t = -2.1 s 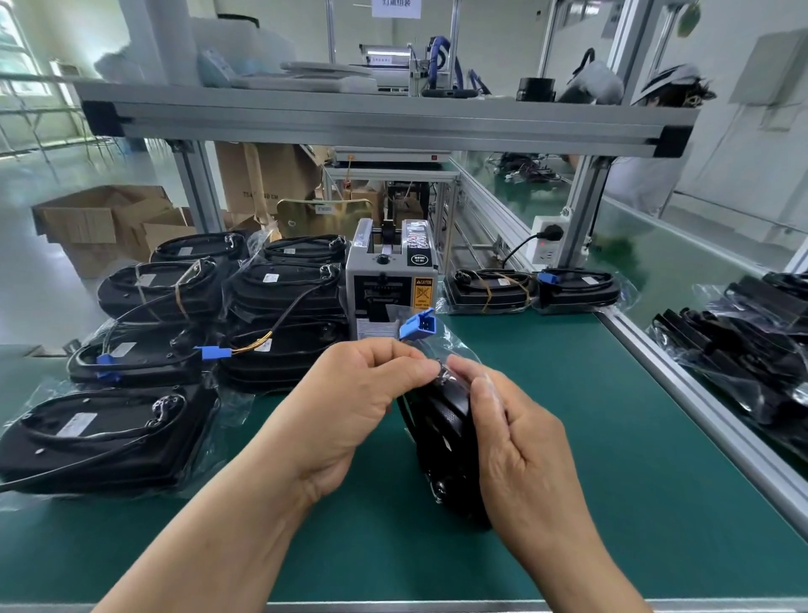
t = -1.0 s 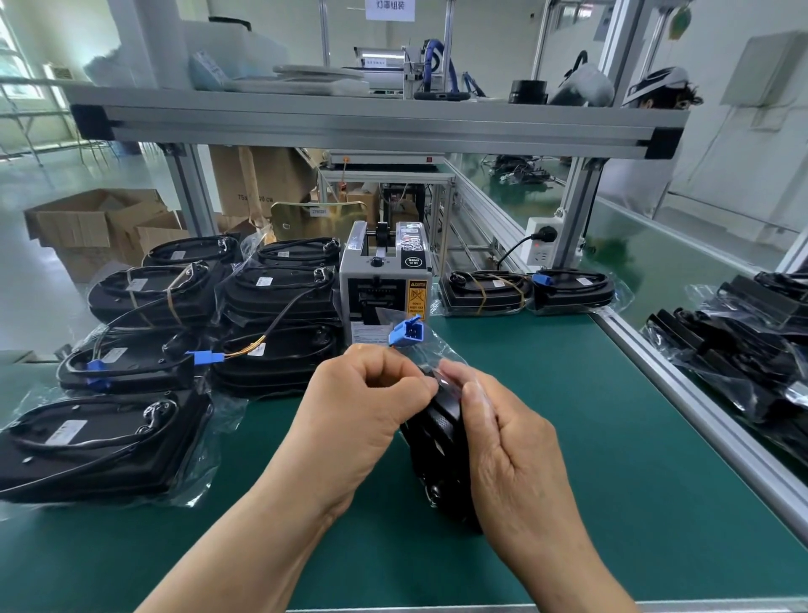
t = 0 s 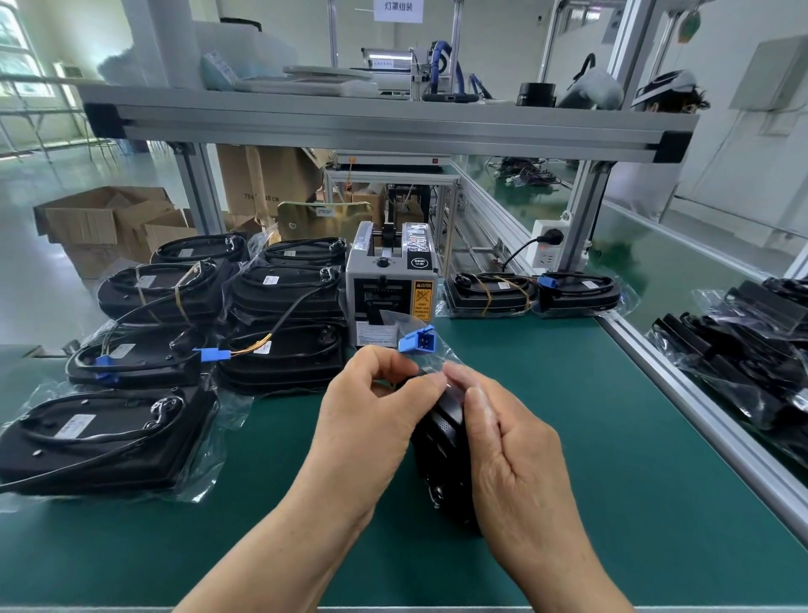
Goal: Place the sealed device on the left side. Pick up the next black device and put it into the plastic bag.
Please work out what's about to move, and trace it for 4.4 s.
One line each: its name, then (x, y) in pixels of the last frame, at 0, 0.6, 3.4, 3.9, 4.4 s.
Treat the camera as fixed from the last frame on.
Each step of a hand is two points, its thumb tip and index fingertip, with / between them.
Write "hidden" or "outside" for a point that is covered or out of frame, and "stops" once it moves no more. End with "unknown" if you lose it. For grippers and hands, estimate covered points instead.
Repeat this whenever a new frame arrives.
black lamp with clear plastic cover and blue connector: (448, 451) (448, 450) (447, 434) (453, 430) (457, 432)
left hand: (451, 376)/(426, 371) (451, 377)/(427, 364) (378, 328)/(384, 335) (378, 298)/(380, 301) (380, 293)/(377, 294)
right hand: (466, 379)/(429, 384) (467, 379)/(430, 386) (464, 459)/(484, 408) (457, 459)/(475, 408) (470, 456)/(484, 404)

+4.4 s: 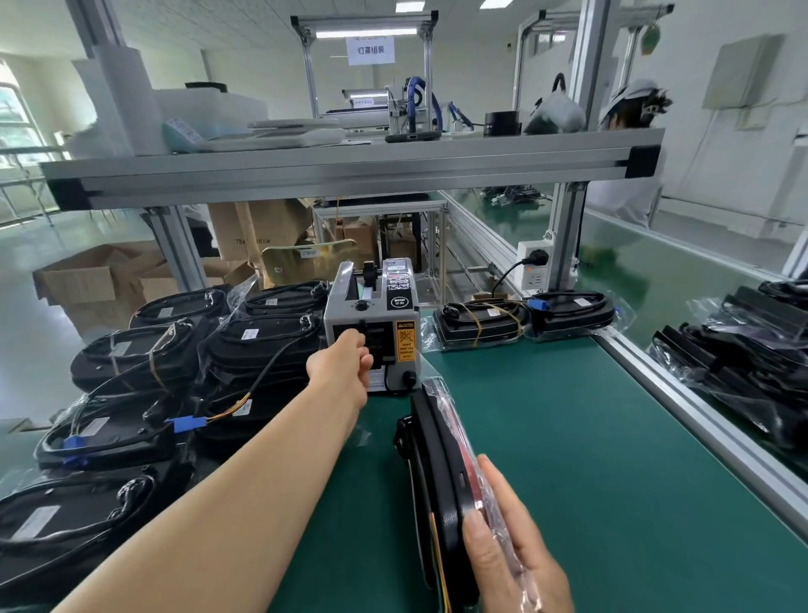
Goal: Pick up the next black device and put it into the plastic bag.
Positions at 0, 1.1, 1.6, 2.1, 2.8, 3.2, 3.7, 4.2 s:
left hand: (361, 337)/(357, 339) (455, 474)/(445, 484) (457, 473)/(446, 480) (452, 473)/(429, 449) (468, 493)/(437, 459) (473, 491)/(433, 462) (471, 496)/(433, 462) (468, 498)/(431, 463)
right hand: (457, 528)/(470, 462) (451, 534)/(460, 464) (450, 533)/(459, 463) (446, 520)/(461, 463) (447, 530)/(460, 468) (430, 416)/(454, 379) (428, 377)/(442, 390) (425, 381)/(436, 394)

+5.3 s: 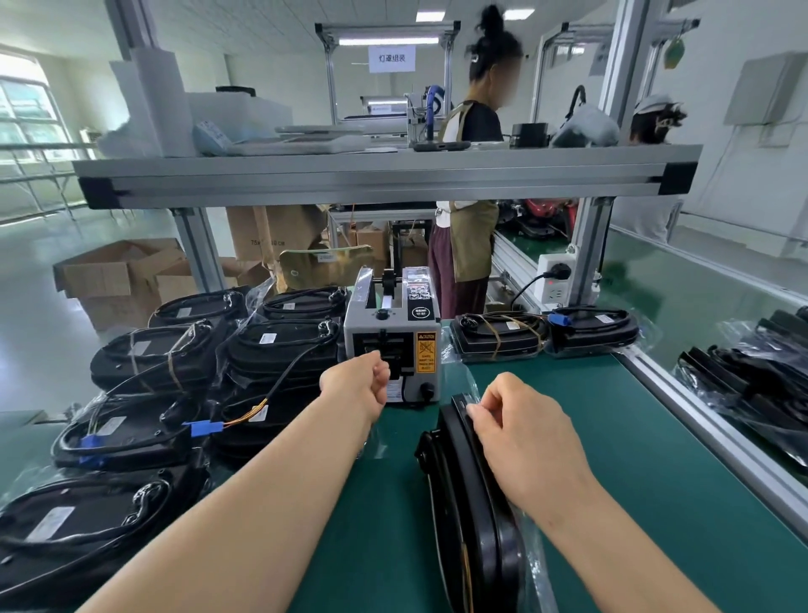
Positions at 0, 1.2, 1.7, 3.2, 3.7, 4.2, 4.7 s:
left hand: (381, 355)/(382, 359) (462, 393)/(447, 398) (457, 397)/(444, 401) (444, 403)/(439, 405) (459, 387)/(446, 397) (459, 404)/(446, 398) (461, 395)/(447, 399)
right hand: (473, 396)/(486, 415) (485, 407)/(486, 421) (477, 403)/(482, 420) (468, 405)/(474, 422) (464, 403)/(474, 421) (460, 401)/(471, 421) (470, 404)/(473, 421)

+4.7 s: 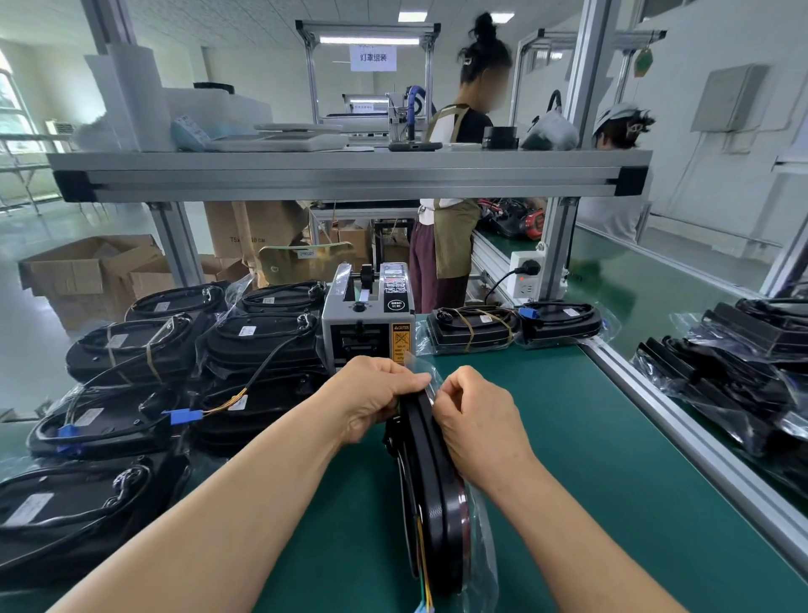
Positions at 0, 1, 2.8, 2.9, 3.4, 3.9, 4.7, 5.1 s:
black lamp with clear plastic cover and blue connector: (433, 490) (424, 447) (446, 439) (445, 438) (442, 448) stops
left hand: (431, 380)/(418, 383) (431, 426)/(430, 379) (364, 337)/(357, 340) (380, 332)/(373, 335) (449, 379)/(441, 388) (444, 390)/(432, 396) (445, 393)/(431, 392) (448, 403)/(429, 384)
right hand: (439, 388)/(442, 403) (418, 420)/(448, 352) (479, 386)/(468, 347) (478, 385)/(465, 347) (464, 405)/(439, 366) (463, 411)/(436, 370) (460, 411)/(424, 364) (460, 409)/(428, 382)

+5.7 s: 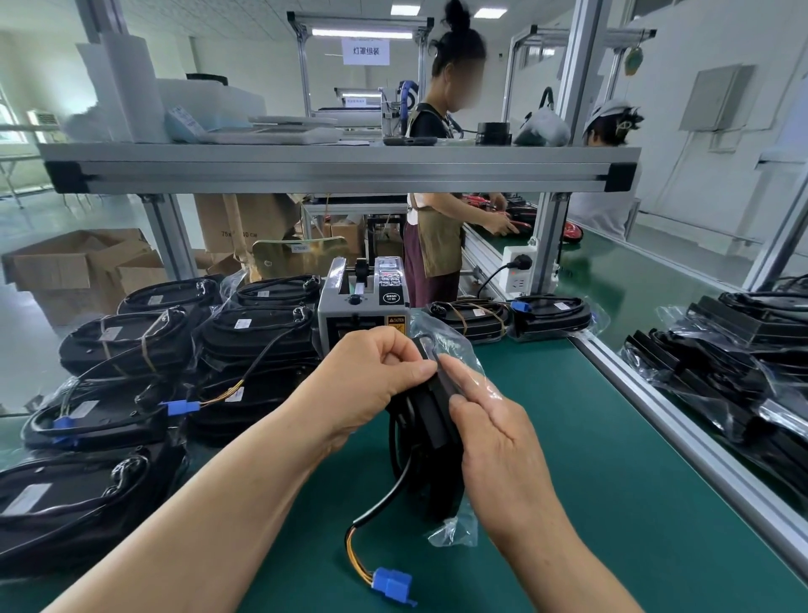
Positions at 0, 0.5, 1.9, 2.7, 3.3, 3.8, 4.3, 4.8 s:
black lamp with clear plastic cover and blue connector: (431, 435) (432, 435) (427, 434) (420, 424) (437, 452) stops
left hand: (437, 365)/(423, 370) (431, 387)/(421, 371) (433, 375)/(410, 375) (432, 406)/(405, 386) (457, 497)/(429, 445) (371, 374)/(381, 388) (357, 333)/(357, 338) (425, 373)/(417, 378)
right hand: (453, 392)/(420, 371) (452, 391)/(423, 360) (448, 396)/(423, 348) (436, 442)/(433, 373) (467, 440)/(473, 385) (462, 450)/(457, 408) (464, 454)/(459, 409) (452, 451)/(452, 412)

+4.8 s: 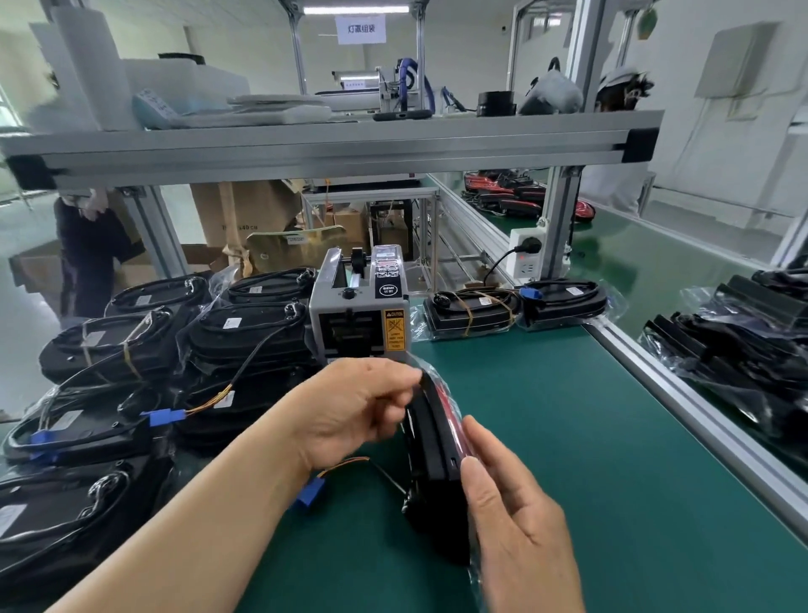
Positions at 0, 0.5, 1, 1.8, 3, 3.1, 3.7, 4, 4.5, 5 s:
left hand: (423, 376)/(414, 383) (454, 456)/(442, 462) (458, 456)/(447, 467) (459, 457)/(447, 466) (447, 458)/(430, 449) (444, 457)/(428, 448) (342, 337)/(343, 344) (352, 330)/(346, 335) (345, 335)/(340, 339) (408, 357)/(397, 368)
right hand: (454, 466)/(454, 421) (471, 479)/(455, 428) (474, 481)/(454, 430) (470, 480)/(452, 432) (461, 458)/(451, 427) (459, 426)/(458, 390) (418, 400)/(416, 398) (419, 399)/(418, 396) (422, 399)/(421, 402) (450, 376)/(441, 409)

